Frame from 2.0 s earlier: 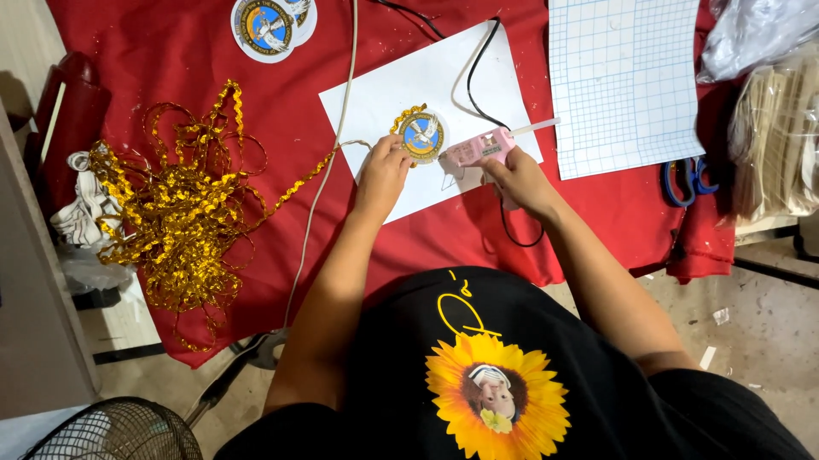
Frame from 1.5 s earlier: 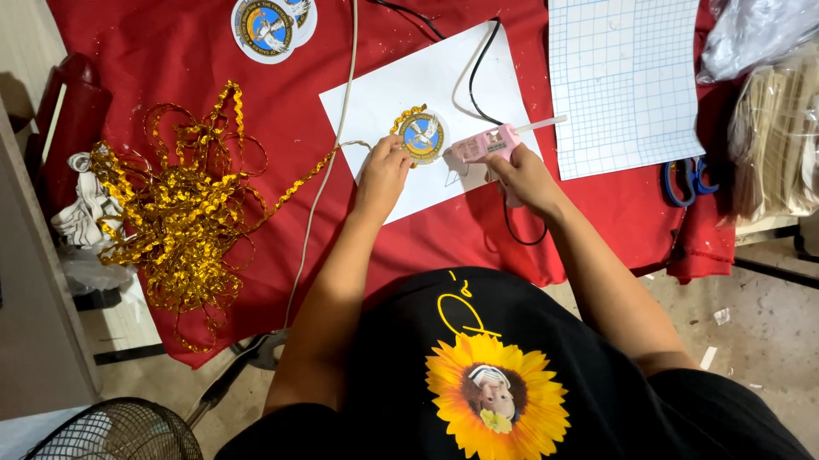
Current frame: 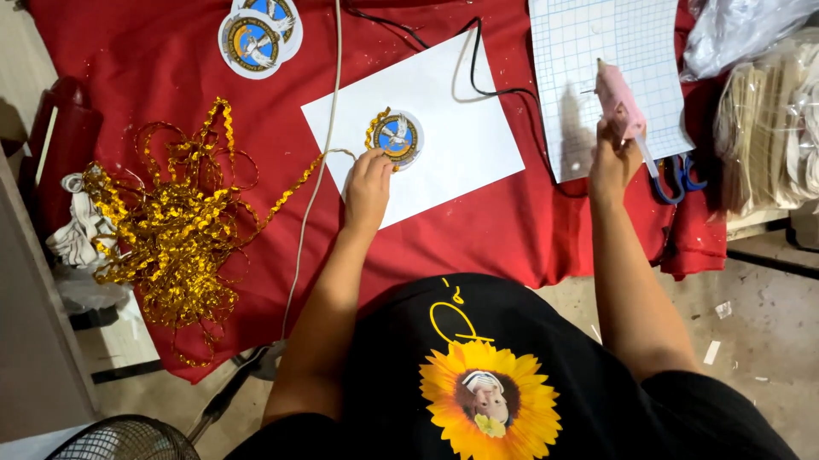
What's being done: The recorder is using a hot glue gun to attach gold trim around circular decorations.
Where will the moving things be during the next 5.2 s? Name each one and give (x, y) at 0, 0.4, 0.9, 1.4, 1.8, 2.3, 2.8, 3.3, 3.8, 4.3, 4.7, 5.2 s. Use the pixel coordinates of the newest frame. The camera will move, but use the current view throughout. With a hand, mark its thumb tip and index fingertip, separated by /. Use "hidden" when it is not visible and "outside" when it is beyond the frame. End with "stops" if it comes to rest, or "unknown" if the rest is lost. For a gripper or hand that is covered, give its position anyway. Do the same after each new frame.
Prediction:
gold wavy trim: (372, 141) (373, 141) (372, 144) (370, 143) (371, 144) (368, 145) (370, 148) (366, 148) (368, 148) (368, 150) (367, 150) (370, 157)
left hand: (390, 166)/(386, 160) (388, 166)/(385, 162) (388, 168)/(385, 164) (388, 168)/(385, 163) (391, 169)/(387, 165) (392, 172)/(388, 168) (393, 174)/(389, 170) (387, 177)/(384, 171) (385, 173)/(383, 170) (387, 174)/(384, 171) (386, 176)/(383, 171) (389, 182)/(382, 168)
right hand: (602, 122)/(613, 115) (601, 156)/(638, 145) (444, 151)/(432, 153) (453, 138)/(440, 145) (536, 125)/(535, 145) (462, 158)/(466, 151) (433, 146)/(435, 141) (582, 101)/(573, 125) (440, 151)/(435, 138) (429, 148)/(426, 135) (532, 111)/(534, 126) (421, 197)/(424, 204)

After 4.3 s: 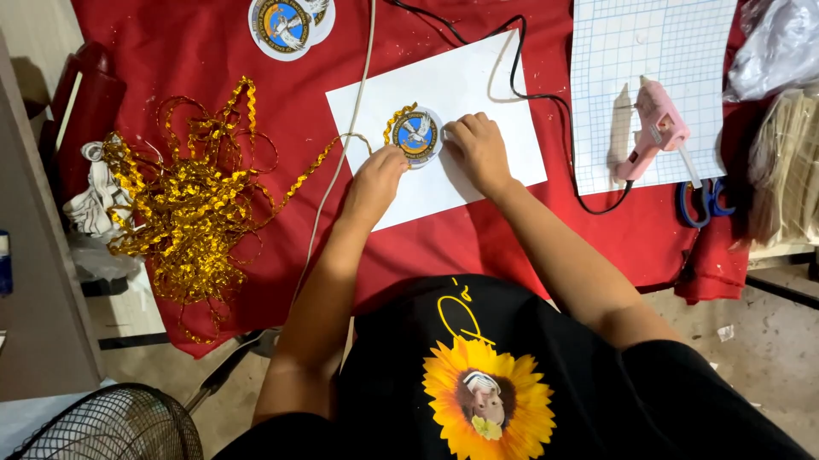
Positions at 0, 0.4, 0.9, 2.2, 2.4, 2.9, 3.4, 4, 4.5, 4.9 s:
gold wavy trim: (388, 139) (387, 139) (389, 147) (410, 169) (415, 171) (421, 170) (427, 167) (427, 164) (428, 162) (432, 159)
left hand: (405, 165)/(402, 162) (404, 167)/(401, 162) (405, 173)/(400, 159) (398, 186)/(405, 168) (399, 182)/(405, 163) (396, 180)/(410, 164) (396, 183)/(411, 164) (400, 181)/(415, 162) (408, 180)/(422, 160) (409, 181)/(424, 160)
right hand: (450, 142)/(448, 129) (557, 114)/(557, 129) (436, 192)/(438, 198) (418, 183)/(419, 188) (428, 178)/(427, 182) (440, 171)/(439, 175) (448, 170)/(451, 169) (446, 162)/(450, 161) (446, 159)/(450, 157) (453, 153)/(455, 148)

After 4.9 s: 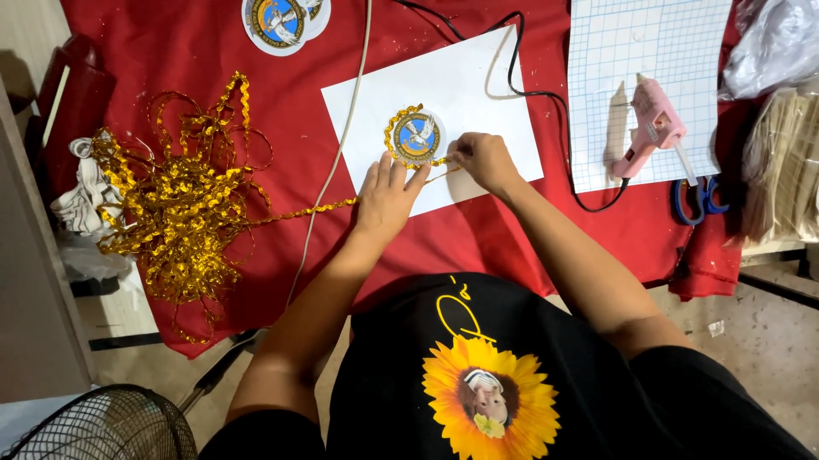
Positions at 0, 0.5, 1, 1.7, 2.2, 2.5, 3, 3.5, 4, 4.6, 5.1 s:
left hand: (410, 184)/(425, 163) (413, 182)/(428, 162) (416, 184)/(429, 162) (415, 184)/(430, 162) (414, 187)/(429, 163) (410, 189)/(417, 165) (401, 188)/(408, 163) (398, 180)/(403, 170) (405, 189)/(410, 169) (395, 176)/(393, 158) (397, 144)/(384, 134)
right hand: (453, 156)/(455, 151) (452, 151)/(452, 148) (451, 151)/(451, 145) (470, 135)/(471, 128) (452, 187)/(446, 174) (453, 186)/(448, 173) (452, 192)/(445, 182) (440, 202)/(435, 190) (437, 202)/(434, 191) (482, 172)/(490, 164) (477, 148)/(478, 148)

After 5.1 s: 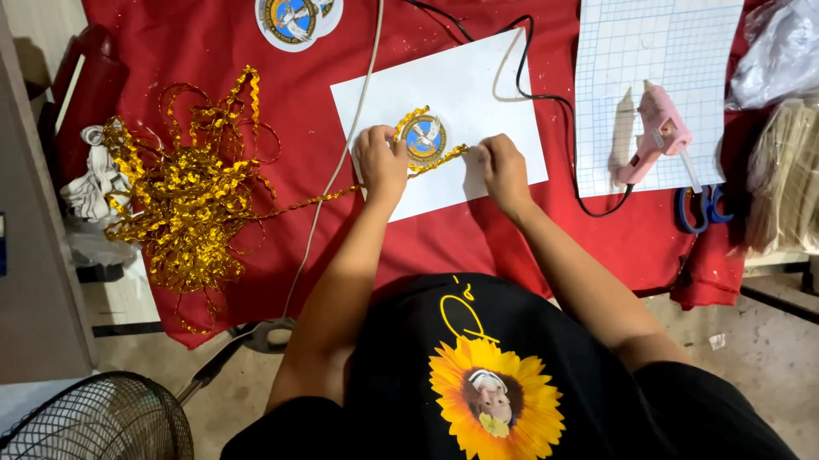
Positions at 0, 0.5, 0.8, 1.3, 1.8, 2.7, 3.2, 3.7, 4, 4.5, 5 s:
round blue dove emblem: (422, 137) (419, 121) (430, 104) (418, 101) (452, 105) (457, 114) (458, 116) (457, 117) (459, 114) (453, 117) (458, 112)
gold wavy trim: (434, 162) (416, 155) (425, 145) (408, 142) (436, 144) stops
left hand: (403, 141)/(390, 131) (397, 113)/(389, 96) (410, 132)/(393, 106) (391, 124)/(376, 89) (421, 117)/(416, 77) (430, 137)/(431, 140) (427, 136)/(431, 138) (426, 134)/(431, 135) (423, 135)/(429, 134) (424, 131)/(428, 132) (426, 125)/(427, 126)
right hand: (482, 148)/(483, 148) (438, 154)/(441, 148) (444, 143)/(443, 153) (532, 120)/(521, 126) (447, 162)/(441, 166) (454, 146)/(444, 148) stops

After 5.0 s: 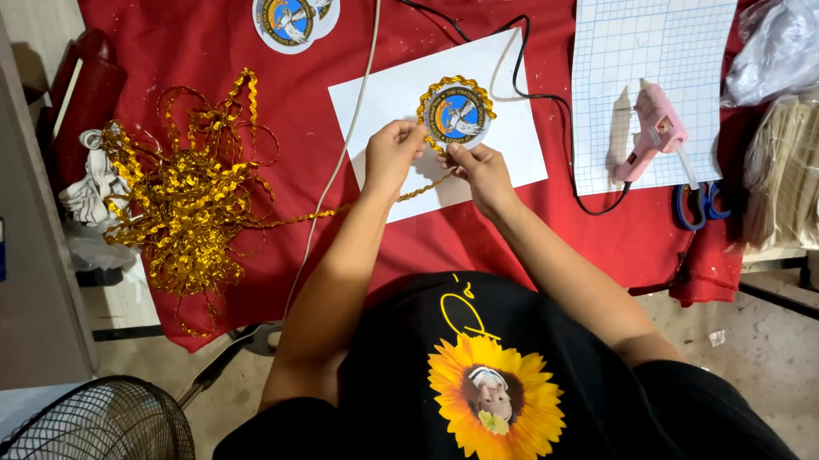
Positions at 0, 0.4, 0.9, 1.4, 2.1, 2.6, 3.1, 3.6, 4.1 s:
round blue dove emblem: (456, 115) (456, 118) (454, 117) (458, 116) (452, 121) (452, 119) (426, 110) (429, 111) (421, 106)
gold wavy trim: (435, 148) (436, 150) (437, 151) (437, 149) (435, 154) (436, 153) (422, 149) (403, 125) (395, 119)
left hand: (424, 128)/(425, 129) (420, 124)/(425, 128) (429, 138)/(425, 146) (427, 139)/(431, 145) (429, 144)/(435, 150) (435, 147)/(436, 153) (410, 136)/(414, 142) (429, 149)/(419, 131) (405, 142)/(406, 125)
right hand: (454, 146)/(445, 150) (455, 148)/(447, 154) (454, 148)/(447, 154) (455, 146)/(448, 153) (453, 149)/(446, 156) (453, 149)/(447, 156) (444, 159)/(440, 162) (424, 169)/(420, 178) (643, 214)/(630, 213)

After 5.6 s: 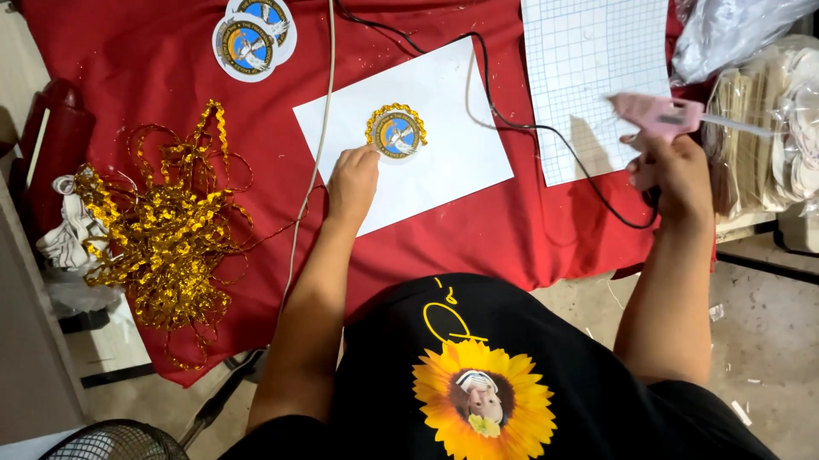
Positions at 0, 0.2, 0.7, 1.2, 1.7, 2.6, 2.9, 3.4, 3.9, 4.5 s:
pink hot glue gun: (659, 118) (630, 130) (487, 149) (423, 159) (415, 154) (418, 156) (422, 156) (430, 158) (437, 157) (439, 158)
right hand: (653, 134)/(640, 133) (620, 148)/(623, 147) (492, 171)/(485, 168) (427, 174)/(429, 182) (419, 169)/(425, 174) (423, 169)/(429, 175) (429, 170)/(433, 178) (435, 171)/(441, 180) (444, 169)/(447, 180) (445, 173)/(454, 174)

